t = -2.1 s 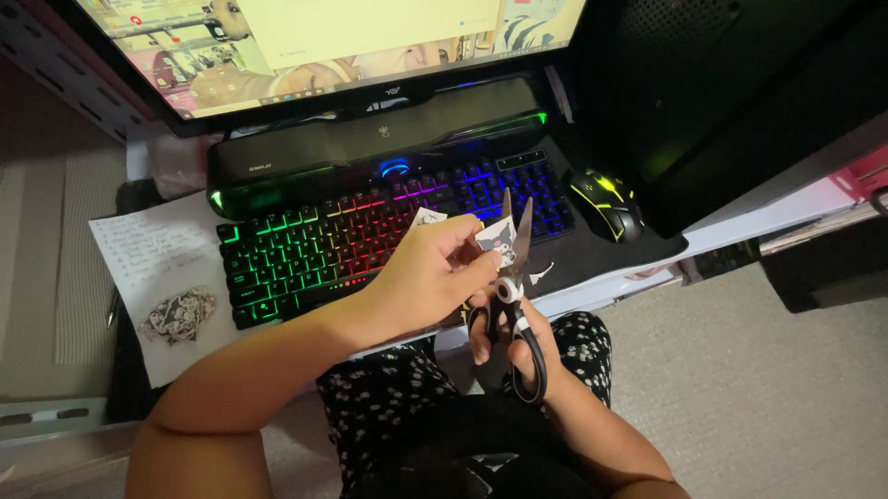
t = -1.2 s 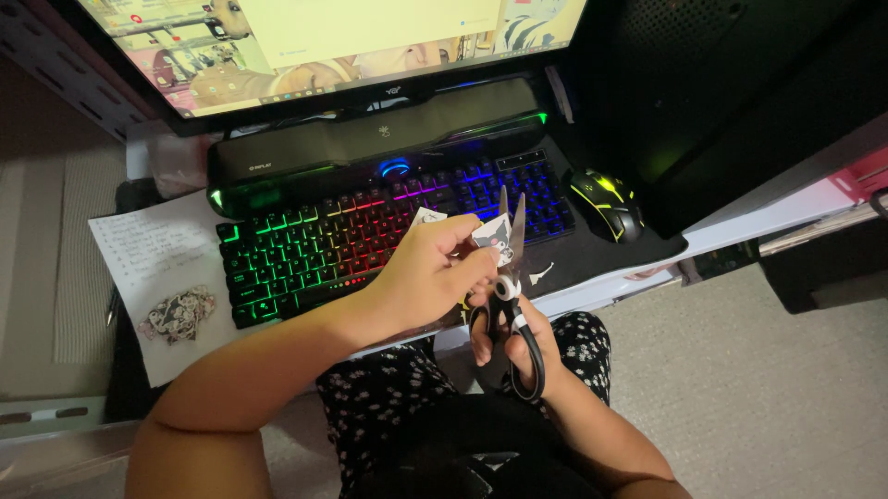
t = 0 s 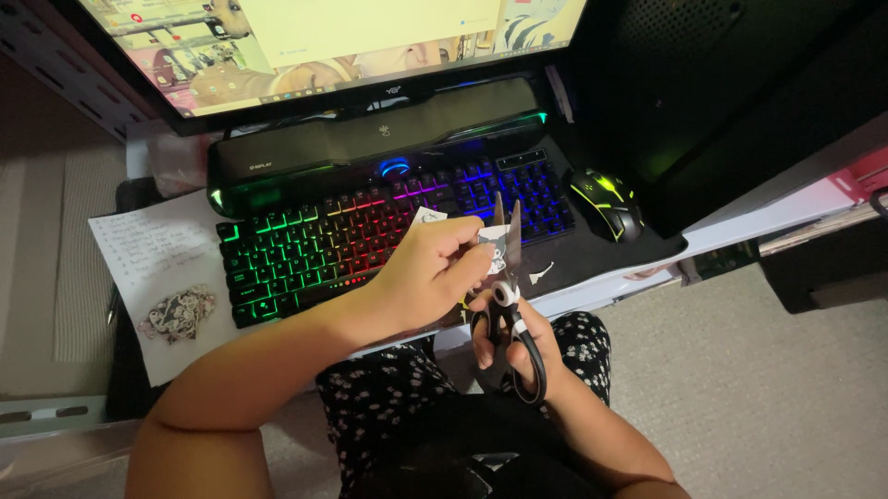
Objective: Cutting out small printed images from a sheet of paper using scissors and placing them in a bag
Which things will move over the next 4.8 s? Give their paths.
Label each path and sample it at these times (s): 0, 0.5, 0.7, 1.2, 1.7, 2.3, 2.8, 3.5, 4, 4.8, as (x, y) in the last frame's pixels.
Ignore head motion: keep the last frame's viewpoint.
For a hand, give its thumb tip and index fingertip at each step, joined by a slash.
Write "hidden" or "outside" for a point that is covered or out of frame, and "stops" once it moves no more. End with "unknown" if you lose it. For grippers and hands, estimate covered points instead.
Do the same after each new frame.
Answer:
left hand: (491, 243)/(477, 271) (485, 248)/(466, 275) (487, 251)/(469, 277) (497, 257)/(484, 288) (502, 260)/(487, 295) (501, 256)/(486, 298) (493, 254)/(470, 294) (492, 260)/(475, 298) (493, 257)/(479, 295) (499, 258)/(471, 295)

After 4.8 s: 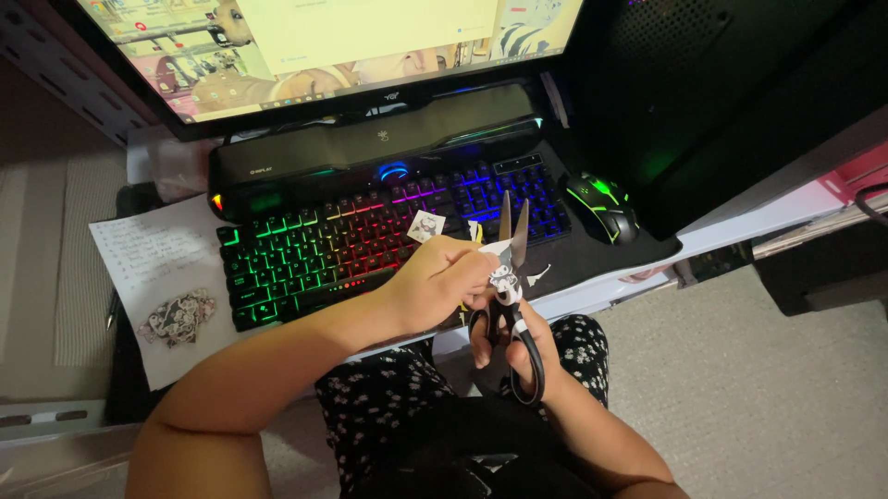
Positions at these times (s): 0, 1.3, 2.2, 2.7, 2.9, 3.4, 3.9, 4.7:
small printed paper with dark cartoon figure: (499, 263) (501, 259) (488, 249) (489, 225) (489, 226) (491, 229) (492, 229) (492, 222)
left hand: (498, 261)/(470, 297) (498, 258)/(479, 300) (478, 248)/(450, 274) (479, 223)/(463, 251) (479, 225)/(462, 250) (484, 227)/(461, 251) (486, 228)/(462, 249) (490, 242)/(475, 248)
right hand: (518, 352)/(473, 303) (519, 340)/(476, 300) (512, 339)/(475, 298) (515, 328)/(472, 295) stops

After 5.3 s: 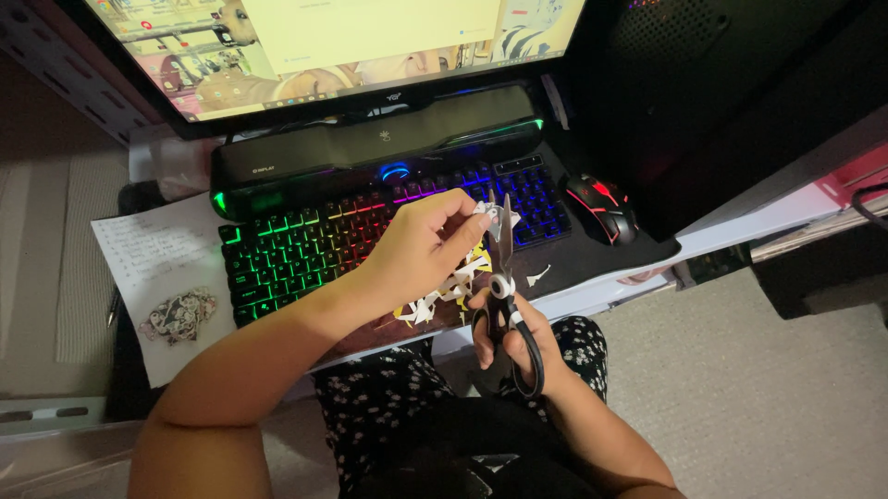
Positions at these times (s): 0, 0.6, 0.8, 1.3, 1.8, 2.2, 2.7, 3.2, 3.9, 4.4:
left hand: (480, 219)/(473, 234) (487, 223)/(476, 233) (487, 228)/(475, 237) (487, 229)/(475, 236) (489, 229)/(477, 238) (488, 227)/(477, 238) (489, 225)/(478, 237) (492, 230)/(480, 239) stops

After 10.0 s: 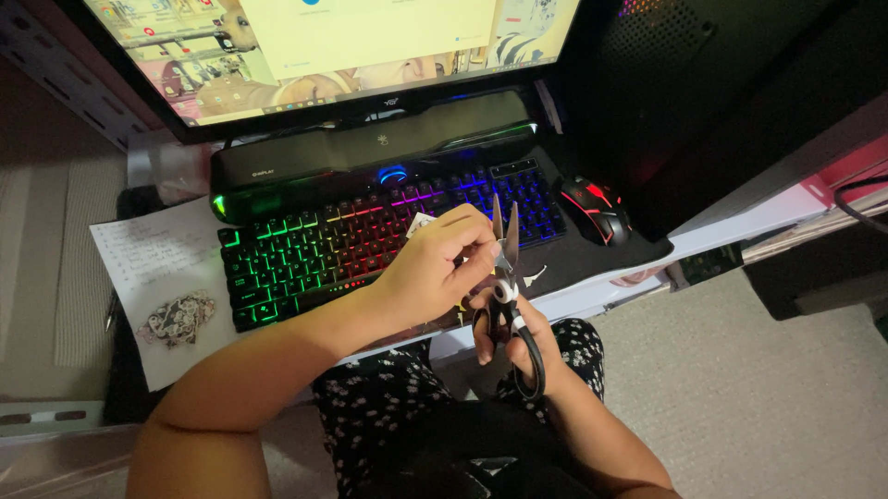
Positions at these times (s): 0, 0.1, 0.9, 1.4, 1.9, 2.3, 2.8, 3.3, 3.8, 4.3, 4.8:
small printed paper with dark cartoon figure: (499, 255) (499, 255) (498, 252) (500, 253) (497, 260) (496, 263) (495, 268) (495, 268) (497, 269) stops

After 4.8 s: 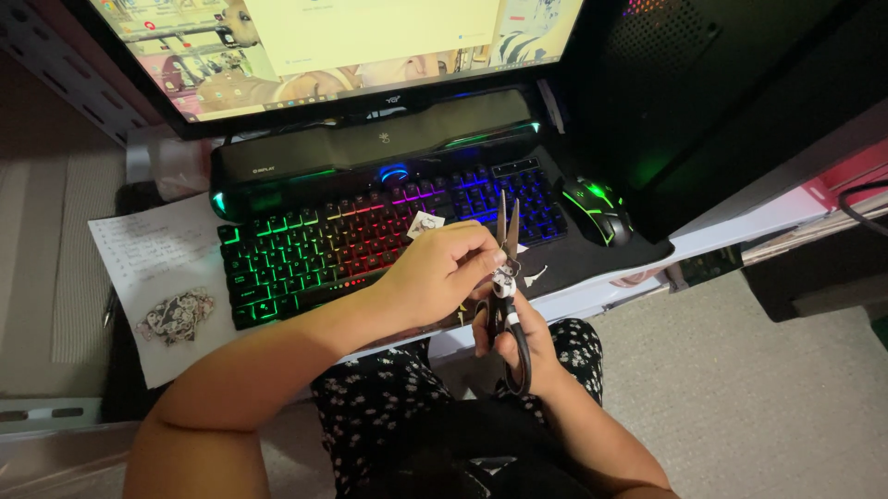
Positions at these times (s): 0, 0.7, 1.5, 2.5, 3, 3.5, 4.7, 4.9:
black and white scissors: (505, 291) (505, 290) (504, 291) (504, 292) (500, 277) (522, 279) (509, 266) (507, 265)
small printed paper with dark cartoon figure: (504, 273) (499, 266) (491, 269) (487, 271) (475, 249) (366, 201) hidden hidden
left hand: (499, 255)/(488, 271) (499, 255)/(484, 270) (487, 261)/(480, 273) (482, 256)/(482, 267) (477, 240)/(476, 243) (359, 196)/(369, 189) (425, 250)/(431, 202) (425, 250)/(430, 206)
right hand: (502, 343)/(475, 297) (503, 340)/(476, 296) (508, 350)/(478, 297) (504, 350)/(477, 300) (505, 314)/(475, 291) (521, 311)/(493, 285) (493, 304)/(487, 277) (486, 303)/(486, 280)

